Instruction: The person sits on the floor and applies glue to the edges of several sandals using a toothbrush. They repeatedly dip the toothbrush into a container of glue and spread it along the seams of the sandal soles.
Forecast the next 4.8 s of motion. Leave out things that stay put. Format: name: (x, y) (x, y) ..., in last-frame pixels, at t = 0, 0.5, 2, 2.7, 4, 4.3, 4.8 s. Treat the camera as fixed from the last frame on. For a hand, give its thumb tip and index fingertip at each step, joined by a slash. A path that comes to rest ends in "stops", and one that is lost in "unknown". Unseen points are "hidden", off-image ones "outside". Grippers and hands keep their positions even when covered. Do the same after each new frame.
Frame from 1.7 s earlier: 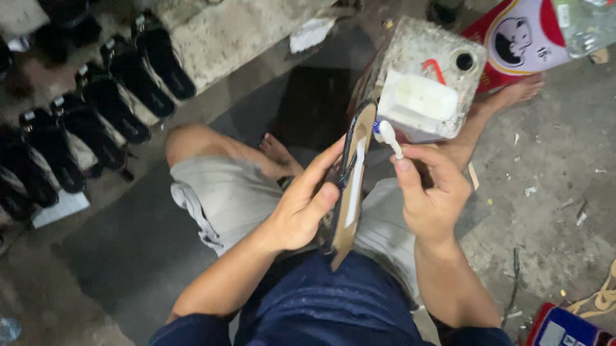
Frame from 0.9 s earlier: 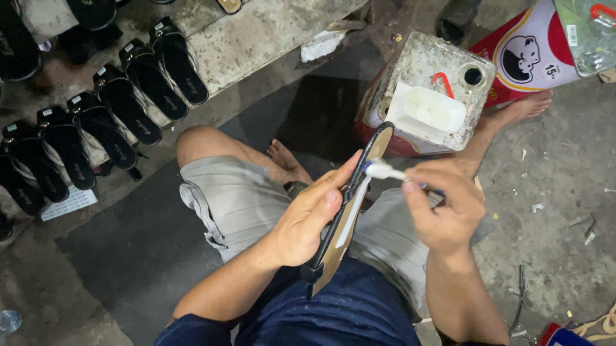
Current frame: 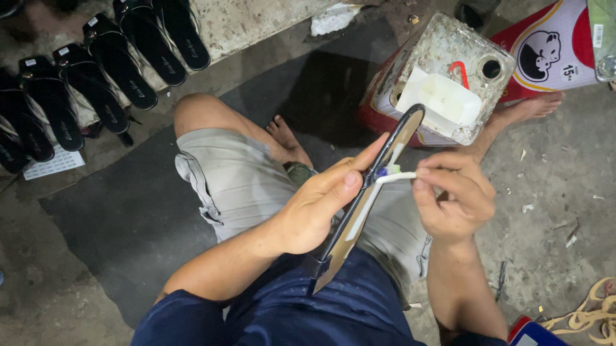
white and blue toothbrush: (409, 176) (406, 181) (467, 104) (411, 180) (380, 217) (377, 228) (428, 163)
black strappy sandal with tan underside: (368, 197) (371, 194) (353, 179) (361, 169) (360, 157) (356, 157) (343, 123)
left hand: (358, 177)/(383, 140) (358, 175)/(385, 139) (323, 143)/(357, 154) (339, 147)/(357, 127) (342, 141)/(359, 116) (340, 136)/(358, 112) (296, 131)/(335, 100)
right hand: (416, 174)/(426, 169) (415, 179)/(423, 172) (472, 103)/(474, 97) (417, 188)/(418, 178) (385, 214)/(390, 207) (386, 227)/(390, 219) (406, 195)/(391, 162)

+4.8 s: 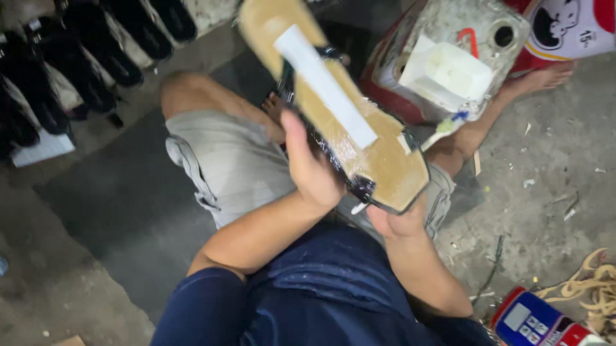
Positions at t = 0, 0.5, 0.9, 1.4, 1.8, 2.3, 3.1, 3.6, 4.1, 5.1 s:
white and blue toothbrush: (426, 144) (533, 67) (448, 72) (571, 155) (565, 240) (552, 229) (556, 218) (502, 161) (429, 177) (511, 130)
black strappy sandal with tan underside: (332, 106) (395, 155) (412, 171) outside outside outside outside outside outside hidden
black strappy sandal with tan underside: (174, 15) (174, 15) (174, 15) (174, 15) (174, 15) (174, 15) outside outside (348, 201) (401, 203)
left hand: (283, 115)/(326, 79) (316, 82)/(322, 38) (393, 149)/(435, 116) (305, 19)/outside outside outside (234, 54)/(201, 20) (225, 27)/(195, 10) (277, 138)/(310, 99) (344, 190)/(334, 142)
right hand: (403, 179)/(388, 144) (486, 108)/(481, 102) (426, 130)/(445, 113) (537, 144)/(540, 151) (565, 212)/(559, 223) (555, 208)/(552, 217) (551, 194)/(549, 201) (466, 139)/(470, 142) (384, 213)/(405, 207) (508, 140)/(512, 126)

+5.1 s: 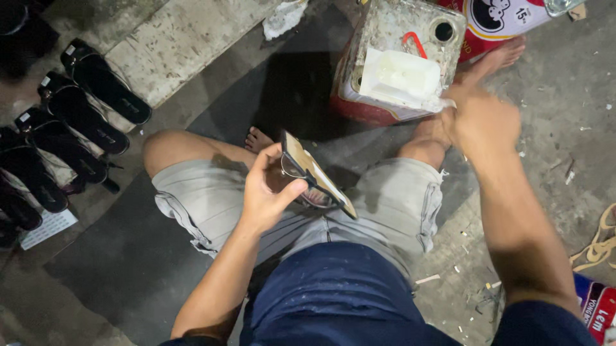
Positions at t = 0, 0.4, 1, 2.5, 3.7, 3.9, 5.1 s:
white and blue toothbrush: (447, 104) (366, 184) (365, 180) (378, 208) (376, 196) (378, 201) (383, 204)
black strappy sandal with tan underside: (318, 176) (325, 167) (317, 167) (315, 198) (309, 240) (303, 246) (295, 251)
left hand: (305, 184)/(291, 145) (337, 209)/(312, 173) (342, 212)/(321, 180) (339, 233)/(321, 175) (336, 237)/(339, 161) (335, 237)/(338, 161) (323, 216)/(335, 161)
right hand: (446, 113)/(447, 100) (374, 194)/(372, 183) (371, 185)/(371, 175) (381, 208)/(385, 199) (380, 194)/(388, 186) (382, 198)/(388, 189) (390, 200)/(394, 194)

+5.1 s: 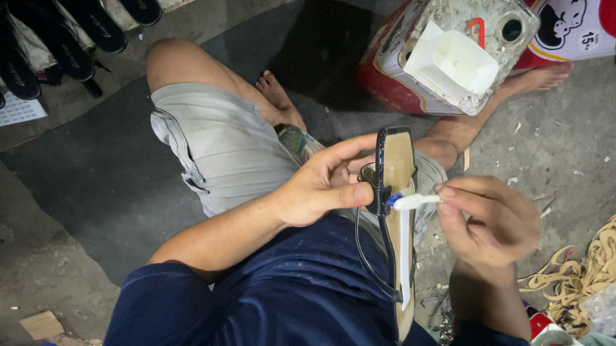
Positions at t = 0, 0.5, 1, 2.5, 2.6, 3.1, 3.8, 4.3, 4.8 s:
white and blue toothbrush: (430, 199) (431, 208) (416, 213) (477, 66) (478, 70) (441, 146) (443, 158) (415, 180) (407, 182)
black strappy sandal with tan underside: (397, 231) (400, 228) (383, 228) (336, 113) (336, 111) (393, 134) (427, 133) (429, 103) (413, 102)
left hand: (368, 193)/(392, 138) (370, 196)/(394, 136) (343, 184)/(386, 135) (311, 115)/(345, 135) (307, 112)/(345, 136) (355, 142)/(385, 158) (382, 159)/(409, 134) (381, 154)/(406, 111) (369, 153)/(392, 103)
right hand: (439, 197)/(448, 193) (445, 206)/(450, 198) (431, 204)/(434, 194) (484, 66)/(485, 60) (491, 72)/(492, 65) (442, 157)/(450, 147) (442, 162)/(455, 158) (418, 183)/(433, 179) (409, 184)/(422, 180)

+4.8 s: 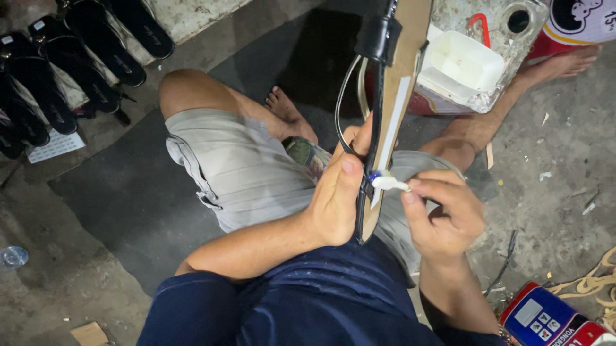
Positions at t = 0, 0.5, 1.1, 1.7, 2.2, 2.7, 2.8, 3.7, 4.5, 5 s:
white and blue toothbrush: (404, 186) (403, 200) (414, 192) (388, 211) (469, 186) (475, 124) (480, 87) (415, 184) (399, 208) (415, 179)
black strappy sandal with tan underside: (390, 111) (374, 107) (395, 114) (372, 111) (386, 120) (389, 136) (371, 137) (362, 129) (372, 139) (393, 175)
left hand: (350, 163)/(373, 113) (342, 155)/(363, 102) (354, 163)/(378, 116) (331, 139)/(360, 98) (375, 158)/(366, 120) (373, 161)/(358, 130) (372, 165)/(351, 130) (355, 162)/(352, 168) (361, 172)/(361, 169) (379, 211)/(381, 156)
right hand: (407, 188)/(419, 184) (408, 202)/(417, 194) (417, 195)/(427, 187) (395, 209)/(405, 203) (408, 154)/(434, 152) (442, 134)/(453, 123) (474, 94)/(491, 83) (423, 189)/(421, 180) (403, 212)/(407, 206) (422, 189)/(427, 181)

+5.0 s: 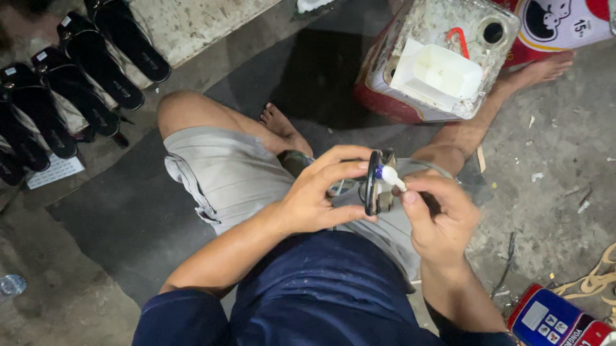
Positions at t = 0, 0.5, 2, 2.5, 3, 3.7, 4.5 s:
white and blue toothbrush: (400, 185) (407, 190) (421, 211) (428, 192) (419, 204) (449, 78) (402, 165)
black strappy sandal with tan underside: (378, 183) (380, 197) (382, 211) (385, 209) (380, 202) (323, 178) (370, 171)
left hand: (368, 217)/(365, 165) (371, 239)/(372, 150) (364, 235)/(367, 140) (361, 230)/(366, 138) (362, 223)/(362, 131) (309, 149)/(344, 158) (347, 165)/(364, 142)
right hand: (408, 195)/(412, 187) (411, 195)/(420, 186) (432, 203)/(441, 196) (435, 190)/(445, 182) (427, 200)/(434, 192) (459, 78)/(462, 74) (406, 172)/(410, 165)

